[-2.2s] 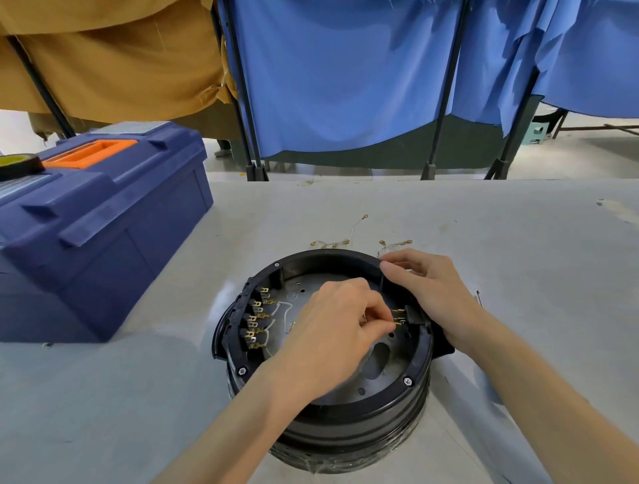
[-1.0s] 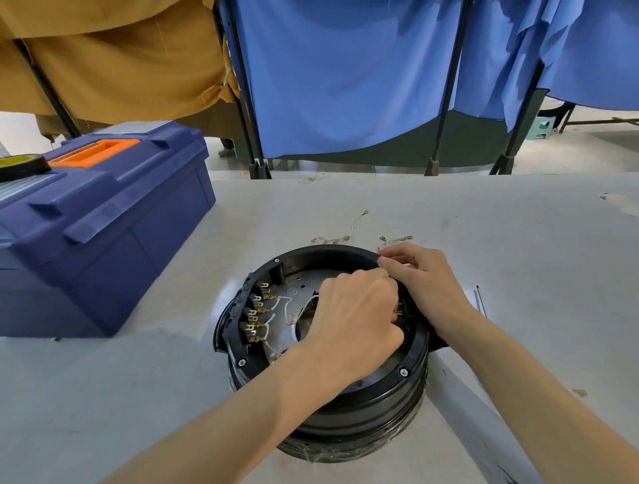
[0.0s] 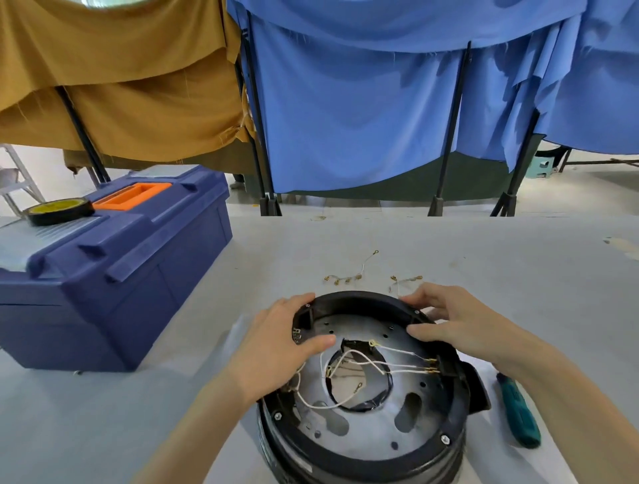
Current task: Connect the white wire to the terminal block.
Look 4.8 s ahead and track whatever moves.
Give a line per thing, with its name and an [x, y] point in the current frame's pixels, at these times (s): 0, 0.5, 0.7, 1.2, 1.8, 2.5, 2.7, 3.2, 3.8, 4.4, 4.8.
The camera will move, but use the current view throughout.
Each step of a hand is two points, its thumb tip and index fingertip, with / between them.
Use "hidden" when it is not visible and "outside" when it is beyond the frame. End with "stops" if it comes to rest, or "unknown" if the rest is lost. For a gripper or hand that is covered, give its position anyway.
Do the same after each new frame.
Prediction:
round black cooker base: [363, 394] [364, 384] [366, 383] [366, 380] [368, 387] [366, 384] [363, 389] stops
short white wire with several brass connectors: [406, 280] [406, 280] [406, 280] [415, 277] [444, 302] [372, 294] [359, 301] [350, 286] [356, 305] [341, 318] [342, 333]
left hand: [335, 333]/[318, 288] [317, 316]/[321, 300] [315, 316]/[322, 300] [316, 315]/[321, 298] [322, 313]/[323, 300] [346, 300]/[348, 264] [336, 301]/[342, 312] [332, 295]/[339, 311] [338, 289]/[342, 292] [326, 309]/[325, 305] [302, 296]/[307, 294]
right hand: [407, 326]/[398, 314] [416, 279]/[404, 264] [406, 283]/[400, 277] [422, 277]/[420, 284] [437, 291]/[438, 300] [381, 284]/[383, 292] [361, 292]/[356, 282] [370, 285]/[363, 282] [366, 282]/[361, 289] [338, 304]/[332, 311] [344, 324]/[342, 318]

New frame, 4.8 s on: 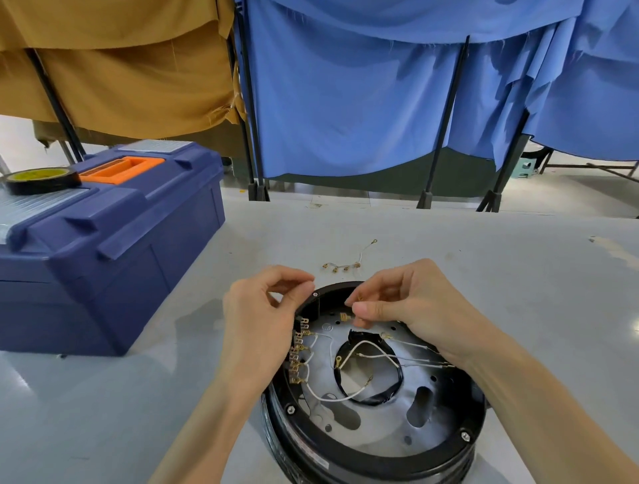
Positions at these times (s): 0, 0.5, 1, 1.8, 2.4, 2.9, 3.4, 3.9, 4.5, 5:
round black cooker base: [374, 381] [373, 385] [374, 389] stops
short white wire with several brass connectors: [351, 320] [324, 336] [323, 343] [314, 341] [315, 341] [315, 341] [304, 338] [318, 338] [307, 348] [309, 346]
left hand: [308, 283]/[315, 280] [294, 306]/[295, 305] [293, 311]/[292, 310] [292, 311]/[292, 317] [290, 310]/[292, 317] [290, 311]/[294, 319] [290, 311]/[296, 320] [294, 311]/[290, 319] [292, 313]/[288, 332] [292, 311]/[288, 331]
right hand: [353, 311]/[351, 306] [329, 334]/[320, 330] [321, 346]/[328, 333] [315, 334]/[317, 320] [313, 333]/[318, 321] [318, 332]/[315, 311] [314, 326]/[297, 310] [311, 354]/[310, 341] [295, 358]/[306, 351] [300, 352]/[307, 348]

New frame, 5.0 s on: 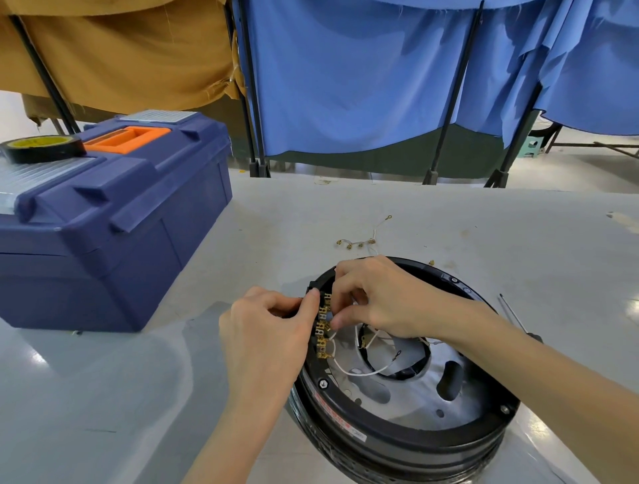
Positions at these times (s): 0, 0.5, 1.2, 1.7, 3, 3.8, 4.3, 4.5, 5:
round black cooker base: [400, 364] [401, 364] [399, 365] [400, 365] [397, 361] [401, 353] stops
short white wire with several brass connectors: [333, 319] [333, 318] [336, 316] [335, 315] [333, 305] [346, 303] stops
short white wire with ring terminal: hidden hidden hidden hidden hidden [428, 265] [411, 224] [370, 256] [342, 263]
left hand: [316, 284]/[313, 303] [316, 284]/[312, 306] [312, 282]/[307, 313] [315, 284]/[309, 314] [315, 286]/[319, 299] [328, 281]/[334, 269] [339, 267]/[340, 255] [362, 277]/[356, 243] [349, 279]/[345, 272]
right hand: [325, 325]/[333, 321] [327, 327]/[329, 325] [332, 316]/[341, 317] [329, 319]/[338, 323] [331, 301]/[333, 308] [431, 270]/[427, 268] [422, 234]/[426, 233] [382, 258]/[389, 253] [347, 262]/[340, 256]

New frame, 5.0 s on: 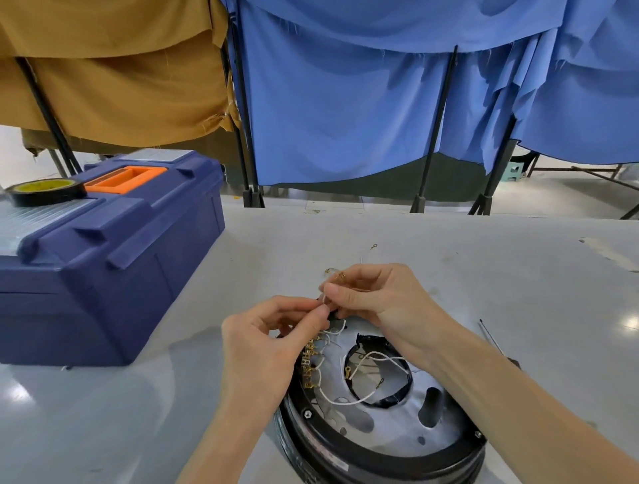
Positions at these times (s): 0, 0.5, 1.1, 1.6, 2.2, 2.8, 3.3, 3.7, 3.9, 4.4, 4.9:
round black cooker base: [382, 379] [382, 379] [378, 389] [380, 392] [381, 393] [381, 395] [381, 395] [381, 387] [386, 384] [389, 394] [390, 390]
short white wire with ring terminal: [323, 297] [347, 347] [340, 332] [320, 364] [317, 365] [314, 364] [311, 363] [331, 364] stops
left hand: [329, 312]/[326, 306] [334, 310]/[333, 293] [318, 307]/[310, 312] [303, 324]/[277, 364] [306, 323]/[275, 370] [305, 324]/[276, 368] [303, 326]/[276, 371] [314, 306]/[291, 308] [323, 314]/[312, 295] [329, 317]/[319, 323] [329, 313]/[321, 322]
right hand: [326, 297]/[321, 290] [323, 326]/[319, 331] [330, 334]/[338, 333] [307, 371]/[314, 370] [311, 367]/[320, 373] [320, 362]/[316, 367] [317, 359]/[312, 366] [340, 306]/[344, 315] [378, 287]/[379, 265] [386, 292]/[418, 308] [368, 287]/[358, 285]

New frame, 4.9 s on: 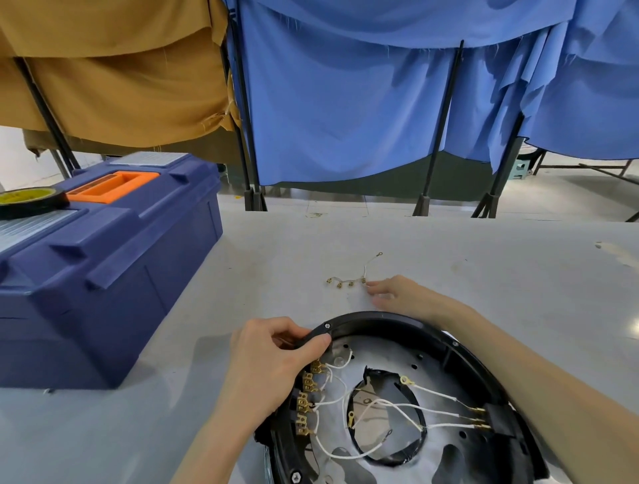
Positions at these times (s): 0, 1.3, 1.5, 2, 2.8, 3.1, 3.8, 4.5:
long white wire with brass terminals: [367, 290] [398, 331] [395, 336] [378, 327] [358, 368] [353, 418] [342, 418] [331, 412]
left hand: [331, 335]/[322, 345] [339, 324]/[334, 295] [333, 332]/[328, 315] [332, 335]/[327, 317] [331, 369]/[326, 346] [305, 355]/[260, 398] [310, 359]/[250, 409] [307, 359]/[246, 407]
right hand: [373, 299]/[362, 296] [370, 317]/[358, 311] [370, 324]/[360, 315] [351, 340]/[351, 330] [325, 370]/[323, 364] [330, 424]/[334, 430] [318, 425]/[327, 439] [318, 419]/[314, 429]

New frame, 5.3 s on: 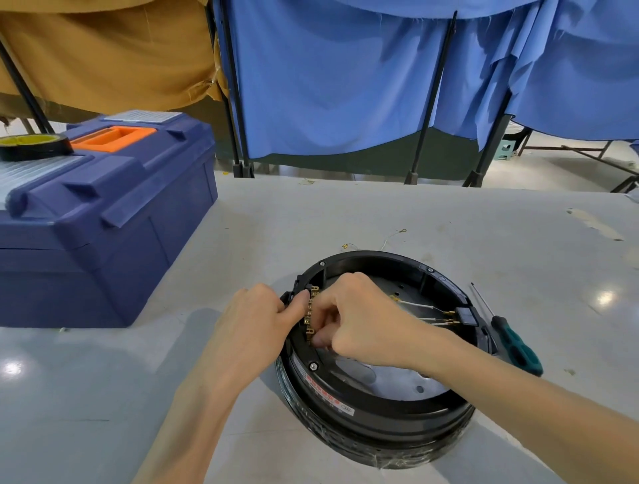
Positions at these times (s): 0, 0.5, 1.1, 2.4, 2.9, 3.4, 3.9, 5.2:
round black cooker base: [381, 350] [382, 343] [385, 336] [392, 332] [392, 332] [392, 332] [390, 341] [388, 344]
long white wire with brass terminals: [318, 333] [379, 309] stops
white wire with chain of brass connectors: [365, 247] [365, 247] [371, 244] [365, 233] [362, 253] [360, 253] [346, 307] [333, 305]
left hand: [308, 288]/[263, 324] [314, 267]/[306, 256] [311, 282]/[316, 266] [329, 263]/[334, 273] [355, 288]/[350, 300] [366, 279]/[359, 294] [305, 274]/[312, 280] [303, 274]/[308, 291]
right hand: [319, 334]/[317, 338] [395, 227]/[390, 230] [371, 253]/[376, 251] [368, 242]/[352, 243] [357, 253]/[352, 246] [358, 259]/[355, 252] [342, 296]/[341, 292] [337, 293]/[335, 287]

